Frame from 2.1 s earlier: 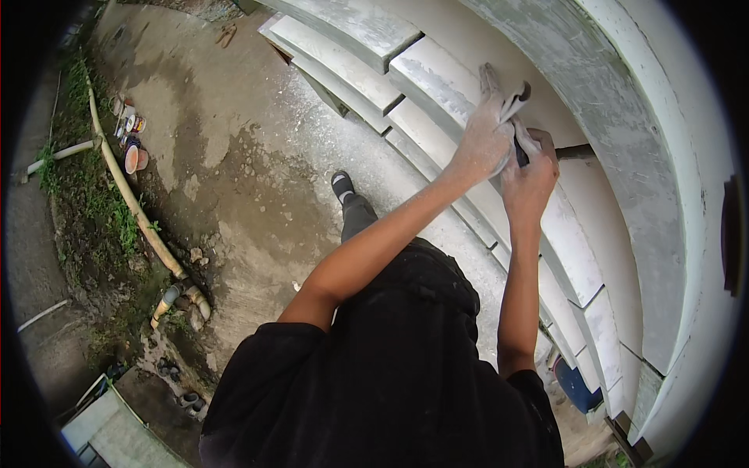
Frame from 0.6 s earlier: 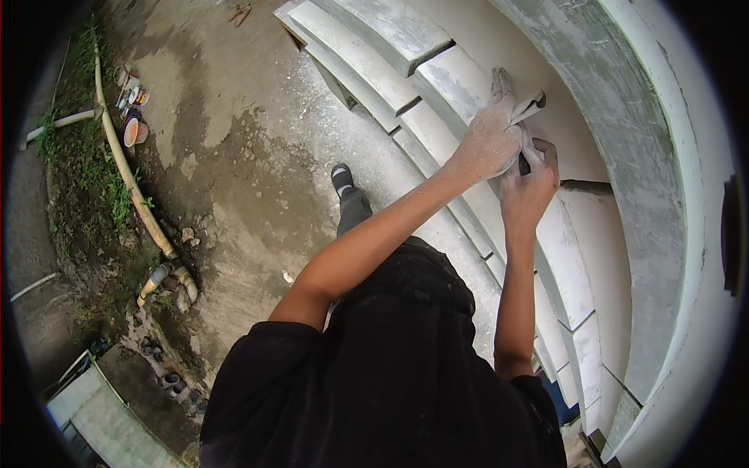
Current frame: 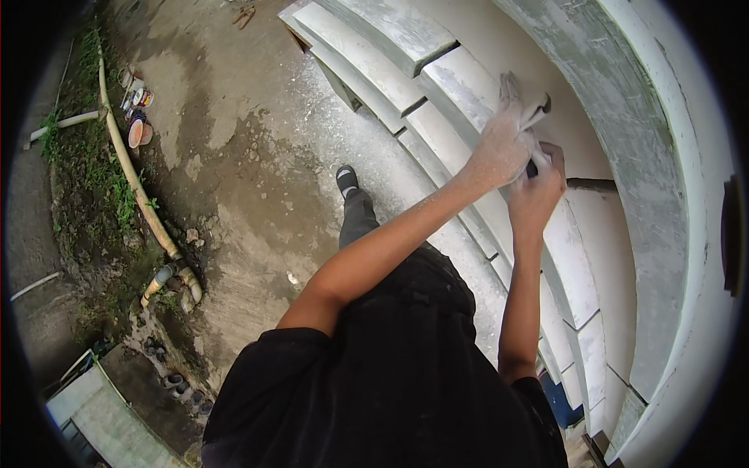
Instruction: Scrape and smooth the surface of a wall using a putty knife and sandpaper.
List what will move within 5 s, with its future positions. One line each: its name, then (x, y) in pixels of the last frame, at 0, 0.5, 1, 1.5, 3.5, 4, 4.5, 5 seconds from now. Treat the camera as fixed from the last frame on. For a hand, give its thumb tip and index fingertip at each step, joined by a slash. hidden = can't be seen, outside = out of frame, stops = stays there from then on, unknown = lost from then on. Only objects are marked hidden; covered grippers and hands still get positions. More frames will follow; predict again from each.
putty knife with black handle: (527, 150) (506, 118) (529, 157) (524, 149) (532, 153) (539, 164) (536, 150) (525, 138)
folded gray sandpaper: (535, 115) (509, 75) (534, 119) (531, 112) (539, 110) (546, 132) (543, 115) (533, 93)
left hand: (519, 130)/(515, 89) (497, 99)/(498, 89) (517, 134)/(521, 94) (514, 128)/(523, 106) (527, 128)/(530, 97) (527, 133)/(534, 101) (528, 130)/(536, 107) (520, 119)/(524, 101)
right hand: (522, 165)/(529, 134) (500, 124)/(506, 98) (522, 169)/(528, 137) (518, 156)/(526, 125) (525, 163)/(536, 135) (529, 167)/(538, 136) (527, 165)/(538, 133) (512, 147)/(522, 111)

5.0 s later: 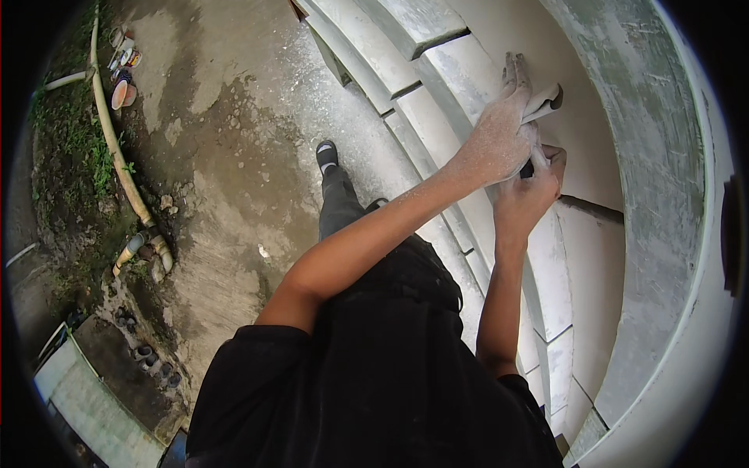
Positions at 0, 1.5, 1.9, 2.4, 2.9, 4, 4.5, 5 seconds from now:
putty knife with black handle: (525, 150) (525, 161) (523, 170) (524, 168) (515, 156) (542, 192) (532, 189) (538, 191)
folded gray sandpaper: (542, 104) (538, 119) (538, 130) (535, 124) (528, 106) (499, 140) (532, 174) (544, 166)
left hand: (523, 129)/(530, 110) (518, 141)/(516, 133) (521, 135)/(522, 125) (514, 140)/(513, 129) (506, 135)/(510, 127) (485, 180)/(505, 137) (511, 188)/(536, 147) (528, 190)/(541, 163)
right hand: (509, 157)/(527, 121) (509, 164)/(523, 149) (504, 164)/(520, 142) (512, 168)/(524, 148) (505, 165)/(518, 134) (532, 230)/(550, 198) (522, 213)/(549, 185) (529, 208)/(548, 186)

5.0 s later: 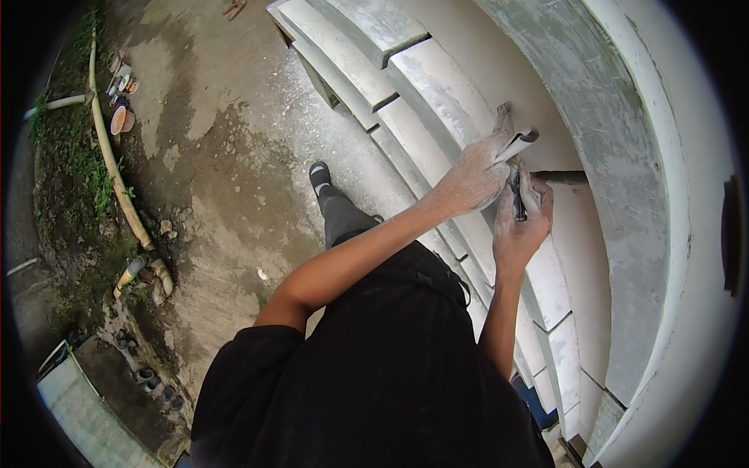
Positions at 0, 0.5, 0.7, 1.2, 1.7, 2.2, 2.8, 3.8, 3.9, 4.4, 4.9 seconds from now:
putty knife with black handle: (514, 171) (515, 159) (509, 164) (503, 124) (494, 108) (492, 130) (462, 82) (452, 68) (455, 79) (453, 72) (454, 56)
folded gray sandpaper: (516, 145) (513, 126) (497, 128) (489, 119) (491, 93) (487, 103) (449, 55) (453, 50) (455, 61) (450, 53) (449, 29)
left hand: (503, 169)/(513, 144) (500, 154)/(501, 146) (490, 157)/(495, 140) (471, 141)/(482, 114) (475, 107)/(493, 81) (475, 114)/(477, 111) (434, 77)/(438, 70) (441, 70)/(448, 63) (442, 70)/(450, 61) (440, 71)/(446, 69) (437, 75)/(444, 52)
right hand: (507, 189)/(523, 165) (509, 177)/(524, 154) (507, 184)/(519, 162) (500, 154)/(514, 133) (489, 128)/(503, 112) (484, 147)/(498, 130) (459, 104)/(469, 86) (452, 85)/(461, 64) (448, 88)/(459, 67) (448, 82)/(460, 64) (451, 72)/(463, 56)

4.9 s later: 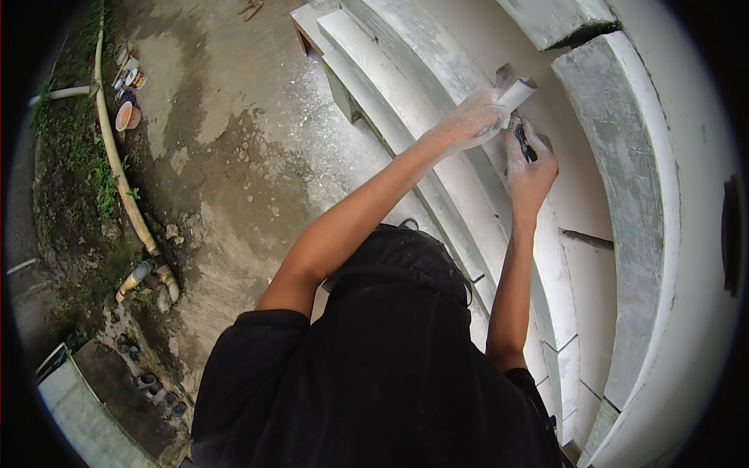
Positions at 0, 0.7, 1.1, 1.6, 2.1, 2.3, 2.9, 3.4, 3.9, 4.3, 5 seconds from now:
putty knife with black handle: (515, 122) (464, 162) (480, 150) (536, 115) (530, 61) (527, 60) (533, 55) (541, 50) (556, 102) (561, 97) (555, 75)
folded gray sandpaper: (515, 96) (439, 136) (457, 101) (545, 123) (537, 96) (531, 94) (534, 94) (547, 90) (561, 131) (565, 129) (559, 107)
left hand: (498, 138)/(507, 117) (454, 152)/(453, 134) (479, 118)/(478, 105) (540, 140)/(544, 59) (514, 108)/(518, 27) (509, 102)/(523, 24) (508, 103)/(529, 32) (513, 102)/(533, 27) (542, 148)/(550, 58) (547, 141)/(549, 55) (522, 122)/(544, 28)
right hand: (512, 138)/(522, 122) (458, 196)/(481, 160) (468, 165)/(491, 129) (517, 140)/(511, 127) (489, 111)/(498, 85) (476, 106)/(478, 94) (465, 104)/(480, 91) (480, 100)/(492, 89) (529, 147)/(522, 137) (532, 144)/(521, 135) (499, 125)/(499, 112)

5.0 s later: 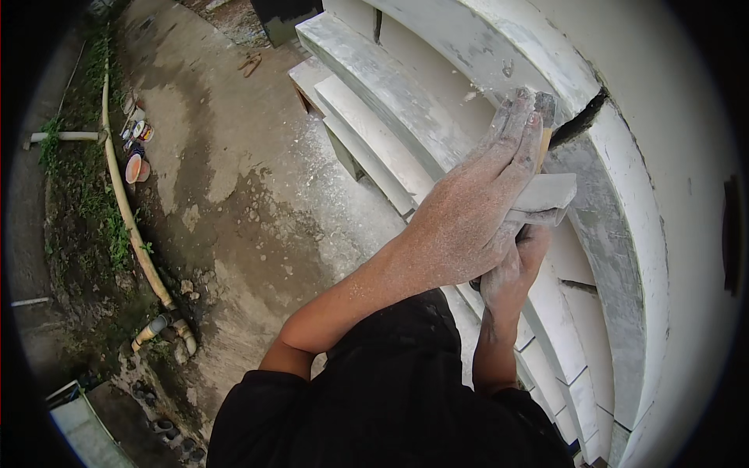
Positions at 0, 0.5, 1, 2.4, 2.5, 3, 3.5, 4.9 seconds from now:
putty knife with black handle: (541, 154) (541, 147) (550, 191) (500, 211) (495, 229) (546, 207) (557, 195) (537, 162)
folded gray sandpaper: (543, 198) (543, 193) (552, 228) (399, 120) (390, 132) (544, 221) (554, 227) (538, 184)
left hand: (510, 213)/(529, 117) (524, 206)/(533, 121) (523, 238)/(541, 146) (429, 136)/(424, 111) (406, 133)/(398, 111) (538, 237)/(535, 158) (544, 246)/(545, 160) (523, 191)/(533, 129)
right hand: (489, 216)/(490, 199) (498, 213)/(497, 192) (516, 240)/(506, 227) (488, 240)/(486, 232) (480, 255)/(482, 255) (538, 247)/(526, 219) (559, 240)/(530, 228) (537, 198)/(511, 213)

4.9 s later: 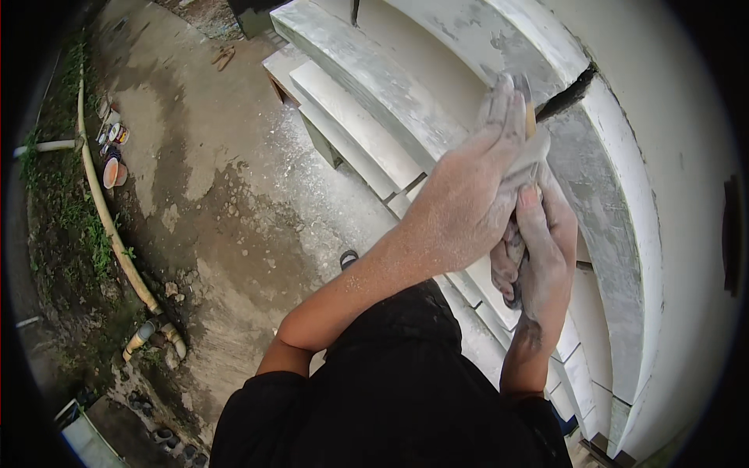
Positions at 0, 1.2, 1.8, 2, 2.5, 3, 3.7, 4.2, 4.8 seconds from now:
putty knife with black handle: (528, 135) (538, 99) (512, 66) (512, 93) (529, 206) (533, 176) (530, 177) (523, 167) (536, 184)
folded gray sandpaper: (529, 158) (542, 125) (515, 92) (515, 120) (508, 199) (530, 201) (531, 202) (522, 192) (537, 211)
left hand: (514, 165)/(521, 101) (520, 160)/(513, 74) (492, 129)/(508, 69) (497, 137)/(499, 71) (503, 197)/(509, 145) (523, 218)/(525, 139) (524, 220)/(519, 136) (514, 209)/(518, 128) (525, 221)/(531, 139)
right hand: (530, 172)/(502, 189) (544, 145)/(503, 145) (517, 128)/(483, 112) (516, 130)/(485, 137) (536, 217)/(505, 239) (532, 215)/(503, 221) (531, 215)/(504, 212) (526, 202)/(498, 217) (536, 218)/(507, 208)

